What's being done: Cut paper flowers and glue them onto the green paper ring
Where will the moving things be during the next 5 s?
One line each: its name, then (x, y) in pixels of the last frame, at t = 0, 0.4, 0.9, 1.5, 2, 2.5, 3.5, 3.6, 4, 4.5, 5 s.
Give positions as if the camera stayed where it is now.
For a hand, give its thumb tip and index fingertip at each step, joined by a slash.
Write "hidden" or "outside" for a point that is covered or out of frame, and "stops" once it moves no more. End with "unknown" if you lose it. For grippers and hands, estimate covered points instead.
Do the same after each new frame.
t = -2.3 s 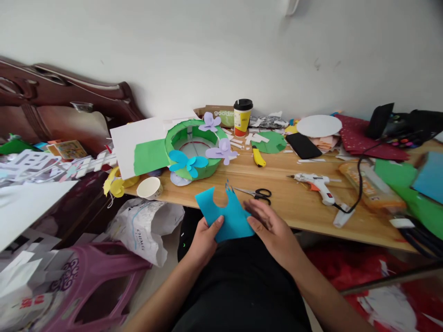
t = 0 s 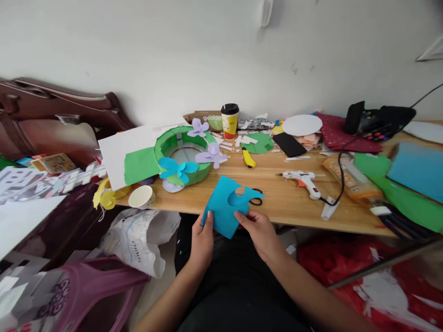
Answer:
blue paper sheet with cut-outs: (227, 207) (225, 203) (206, 200) (226, 197) (232, 202) (234, 200) (229, 205) (230, 206) stops
black-handled scissors: (255, 197) (255, 197) (247, 194) (276, 242) (256, 214) (259, 219) (256, 215) (255, 218) (258, 213) stops
left hand: (211, 212)/(216, 206) (228, 218)/(228, 210) (211, 210)/(209, 207) (235, 215)/(234, 214) (237, 220)/(238, 216) (231, 217)/(232, 213) (225, 213)/(229, 216) (225, 213)/(228, 219) (223, 213)/(224, 207) (222, 212)/(227, 210) (235, 221)/(237, 218)
right hand: (236, 211)/(233, 214) (237, 207)/(235, 215) (256, 195)/(252, 193) (278, 254)/(273, 242) (245, 221)/(244, 216) (242, 222)/(243, 220) (243, 220)/(244, 221) (242, 221)/(242, 221) (245, 219)/(249, 222) stops

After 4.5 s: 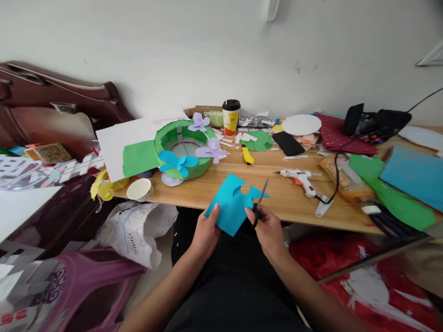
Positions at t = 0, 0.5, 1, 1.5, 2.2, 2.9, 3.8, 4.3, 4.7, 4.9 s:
blue paper sheet with cut-outs: (232, 203) (231, 201) (210, 193) (215, 195) (218, 196) (220, 198) (224, 199) (229, 200) (233, 201) (234, 201)
black-handled scissors: (259, 206) (257, 206) (246, 224) (238, 230) (239, 230) (238, 229) (238, 230) (241, 229) stops
left hand: (221, 205)/(225, 203) (233, 214)/(234, 212) (217, 207)/(224, 223) (227, 212)/(231, 220) (226, 210)/(230, 224) (227, 212)/(230, 227) (229, 214)/(228, 215) (231, 214)/(231, 220) (232, 213)/(231, 226) (233, 214)/(231, 226)
right hand: (247, 211)/(251, 217) (243, 212)/(249, 216) (242, 228)/(240, 232) (237, 241)/(241, 246) (238, 240)/(241, 246) (239, 239)/(242, 245) (238, 240)/(241, 245) (240, 238)/(241, 243) (242, 238)/(242, 242) (244, 237)/(242, 241)

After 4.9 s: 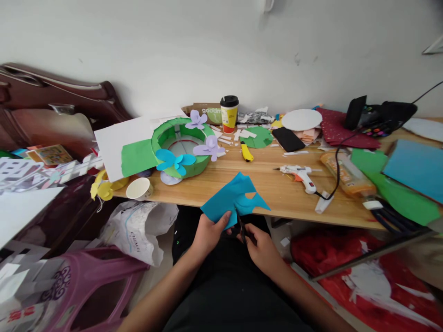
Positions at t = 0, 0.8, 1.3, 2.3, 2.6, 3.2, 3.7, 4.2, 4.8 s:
blue paper sheet with cut-outs: (232, 199) (235, 198) (239, 201) (236, 193) (236, 191) (241, 190) (242, 189) (232, 189) (233, 190)
black-handled scissors: (241, 225) (242, 214) (244, 218) (242, 214) (244, 212) (247, 214) (248, 217) (233, 227) (235, 228)
left hand: (231, 212)/(229, 224) (230, 206)/(232, 208) (231, 206)/(231, 213) (232, 198)/(228, 208) (234, 197)/(230, 210) (236, 200)/(226, 210) (238, 197)/(231, 205) (228, 189)/(226, 194) (226, 186)/(226, 189)
right hand: (242, 234)/(240, 238) (249, 228)/(245, 226) (247, 229)/(241, 226) (244, 227)/(236, 224) (246, 226)/(239, 216) (249, 225)/(241, 220) (247, 224)/(241, 222) (232, 239)/(240, 250) (244, 242)/(229, 253)

